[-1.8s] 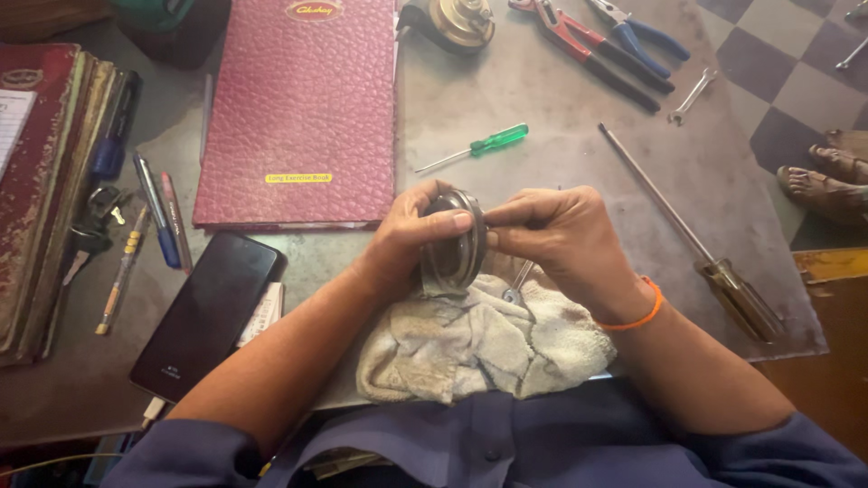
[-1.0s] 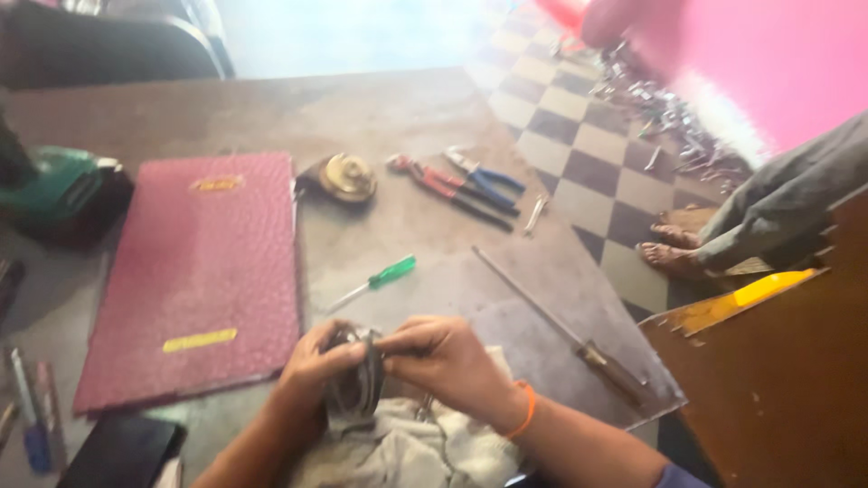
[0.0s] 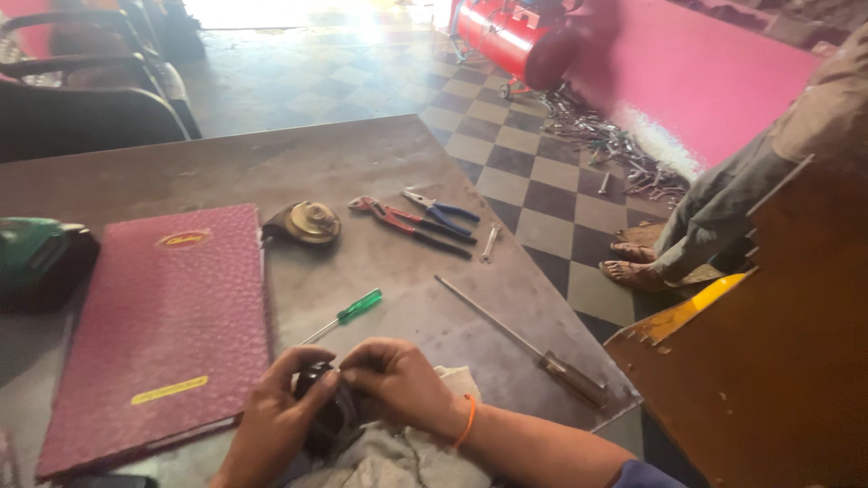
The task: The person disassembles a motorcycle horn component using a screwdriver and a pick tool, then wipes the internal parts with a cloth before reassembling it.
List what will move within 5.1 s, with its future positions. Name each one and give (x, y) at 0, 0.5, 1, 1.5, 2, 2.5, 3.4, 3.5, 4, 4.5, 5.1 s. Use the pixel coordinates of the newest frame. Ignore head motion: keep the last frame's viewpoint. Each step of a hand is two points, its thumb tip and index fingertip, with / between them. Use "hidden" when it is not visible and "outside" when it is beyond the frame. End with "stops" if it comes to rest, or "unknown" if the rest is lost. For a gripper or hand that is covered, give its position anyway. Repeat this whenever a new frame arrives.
dark round motorcycle horn: (325, 407) (340, 385) (341, 397) (336, 411) (340, 391) (328, 389) (331, 389) (331, 390) (332, 390) stops
long screwdriver with brown handle: (529, 348) (529, 348) (529, 348) (514, 342) (540, 460) (495, 469) (496, 467) (495, 468) (540, 450) (528, 450) (548, 471)
left hand: (335, 380)/(331, 361) (337, 382)/(331, 356) (346, 400)/(336, 371) (342, 414)/(328, 394) (347, 382)/(319, 367) (346, 385)/(316, 381) (345, 387)/(319, 383) (345, 386)/(320, 383) (344, 386)/(321, 380) (346, 392)/(325, 380) (345, 391)/(328, 382)
right hand: (349, 376)/(343, 371) (352, 396)/(336, 356) (363, 400)/(342, 369) (511, 380)/(512, 341) outside/(551, 453) outside outside outside outside/(606, 485) outside/(589, 486) outside

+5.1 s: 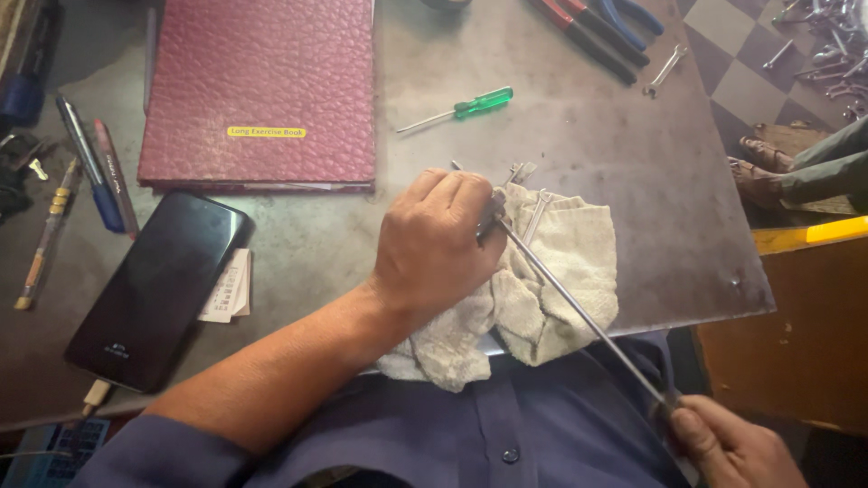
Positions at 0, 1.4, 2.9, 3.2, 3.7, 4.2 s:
long screwdriver with brown handle: (617, 352) (612, 369) (615, 364) (615, 365) (616, 358) (609, 368)
left hand: (493, 218)/(483, 200) (495, 225)/(493, 214) (497, 217)/(495, 212) (498, 215)/(498, 213) (496, 217)/(495, 213) (495, 216)/(498, 206)
right hand: (678, 413)/(674, 406) (683, 421)/(661, 421) (677, 433)/(670, 426) (678, 432)/(665, 427) (661, 425)/(665, 415) (674, 428)/(638, 409)

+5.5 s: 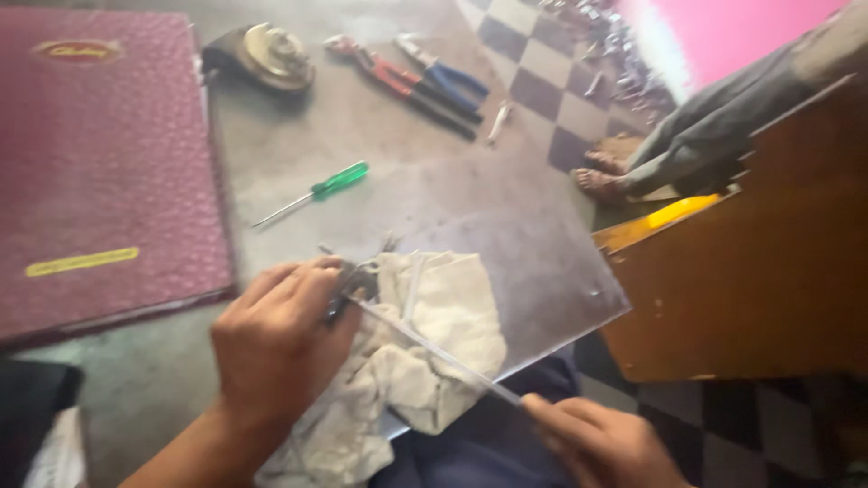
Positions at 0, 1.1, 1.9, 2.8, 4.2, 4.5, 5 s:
dark round motorcycle horn: (346, 287) (227, 264) (340, 336) (379, 405) (381, 379) stops
long screwdriver with brown handle: (481, 382) (533, 295) (452, 263) stops
silver combination spanner: (411, 285) (411, 285) (408, 289) (428, 379) (442, 311) (440, 342) (423, 348)
left hand: (347, 294)/(335, 280) (247, 250)/(199, 244) (351, 336)/(326, 296) (390, 435)/(380, 384) (394, 397)/(392, 344) (396, 394)/(382, 332) (397, 397)/(393, 355)
right hand: (555, 428)/(538, 389) (571, 324)/(567, 297) (411, 298)/(386, 284) (465, 383)/(440, 364) (456, 321)/(435, 289) (460, 344)/(451, 308) (428, 350)/(425, 314)

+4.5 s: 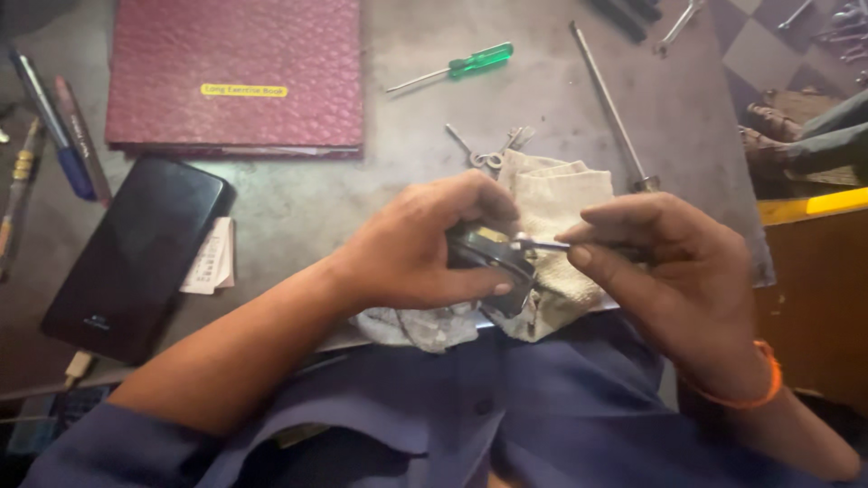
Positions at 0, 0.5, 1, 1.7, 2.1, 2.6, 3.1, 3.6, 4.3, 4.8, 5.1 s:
dark round motorcycle horn: (490, 264) (492, 268) (497, 260) (503, 248) (485, 220) (461, 183) stops
long screwdriver with brown handle: (632, 157) (632, 157) (632, 157) (632, 157) (655, 186) (622, 310) (594, 327) (597, 325) (611, 325) (602, 338) (599, 338)
silver combination spanner: (563, 248) (560, 243) (569, 211) (577, 196) (540, 150) (500, 112) (509, 113) stops
left hand: (504, 284)/(505, 221) (505, 285)/(514, 244) (511, 266)/(495, 231) (529, 265)/(508, 210) (513, 220)/(483, 184) (494, 187)/(449, 163) (496, 180)/(452, 163) (494, 180)/(452, 165) (486, 188)/(451, 173) stops
right hand: (583, 256)/(586, 217) (559, 245)/(568, 208) (603, 198)/(608, 168) (612, 178)/(619, 121) (644, 226)/(673, 178) (673, 416)/(677, 378) (648, 416)/(649, 374) (651, 417)/(656, 384) (680, 395)/(678, 370) (677, 413)/(676, 372) (676, 410)/(667, 370)

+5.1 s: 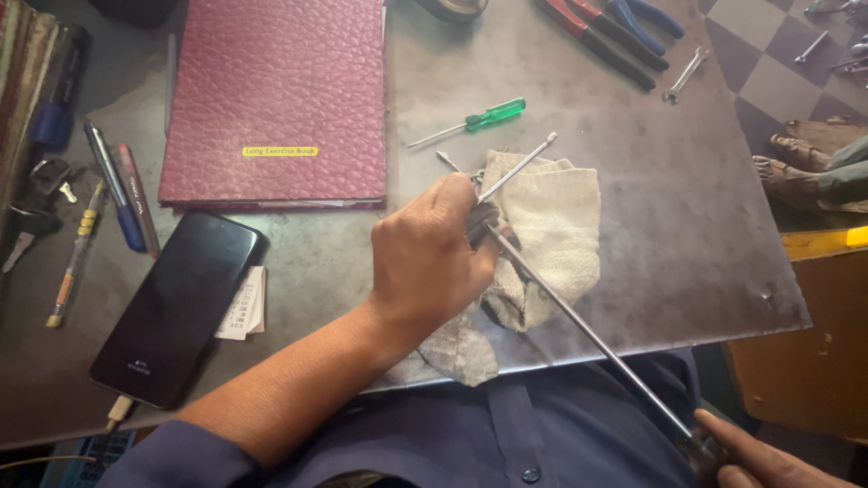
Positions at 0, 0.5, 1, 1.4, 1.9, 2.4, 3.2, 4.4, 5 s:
dark round motorcycle horn: (479, 224) (480, 225) (505, 274) (455, 199) (406, 138) (617, 171) (786, 130) (607, 225) (623, 142)
long screwdriver with brown handle: (631, 375) (651, 362) (662, 228) stops
off-white cloth rag: (513, 271) (513, 271) (513, 271) (513, 271) (429, 326) (456, 303) stops
silver combination spanner: (518, 168) (506, 163) (535, 151) (648, 121) (502, 232) stops
left hand: (501, 225)/(466, 219) (496, 216)/(459, 196) (505, 237)/(475, 197) (456, 165)/(443, 131) (369, 123)/(386, 90) (519, 232)/(509, 139) (510, 252)/(512, 188) (545, 243)/(547, 140) (548, 173)/(519, 111)
right hand: (720, 455)/(706, 411) (724, 419)/(719, 379) (646, 234)/(666, 176) (651, 127)/(644, 118) (452, 345)/(434, 306) (571, 192)/(592, 129) (792, 133)/(746, 121) (608, 190)/(590, 166) (629, 106)/(599, 111)

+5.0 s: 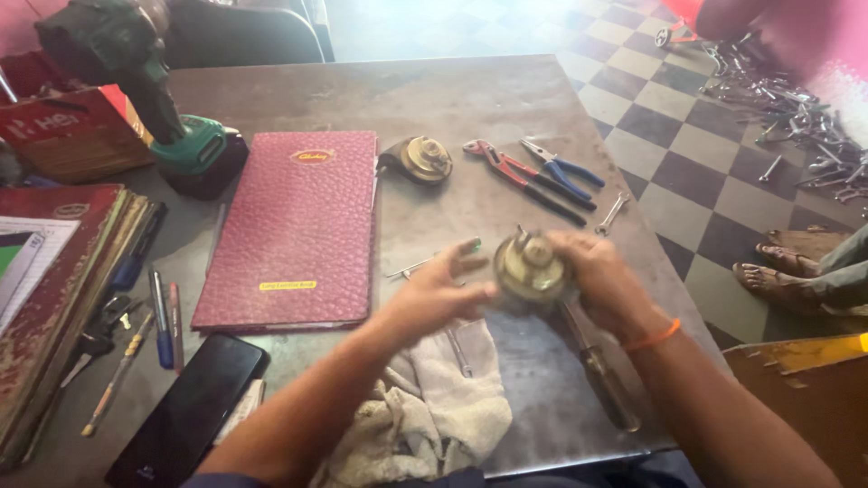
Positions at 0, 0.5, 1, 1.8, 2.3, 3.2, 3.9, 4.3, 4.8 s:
dark round motorcycle horn: (530, 268) (557, 163) (534, 198) stops
brass-faced round motorcycle horn: (425, 160) (432, 155) (408, 188) (319, 333) (463, 328) (481, 364) stops
off-white cloth rag: (427, 407) (427, 407) (419, 402) (436, 183) (360, 464) (369, 423) stops
left hand: (489, 291)/(473, 242) (436, 190)/(408, 121) (415, 237)/(395, 186) (337, 398)/(279, 296) (462, 387)/(428, 286) (463, 421)/(467, 314) (462, 416)/(467, 306) (475, 414)/(469, 313) (474, 416)/(469, 319)
right hand: (550, 236)/(532, 239) (576, 151)/(585, 171) (516, 426)/(484, 364) (469, 173)/(459, 159) outside (481, 418)/(510, 326) (487, 406)/(519, 316) (488, 403)/(519, 318) (490, 408)/(514, 323)

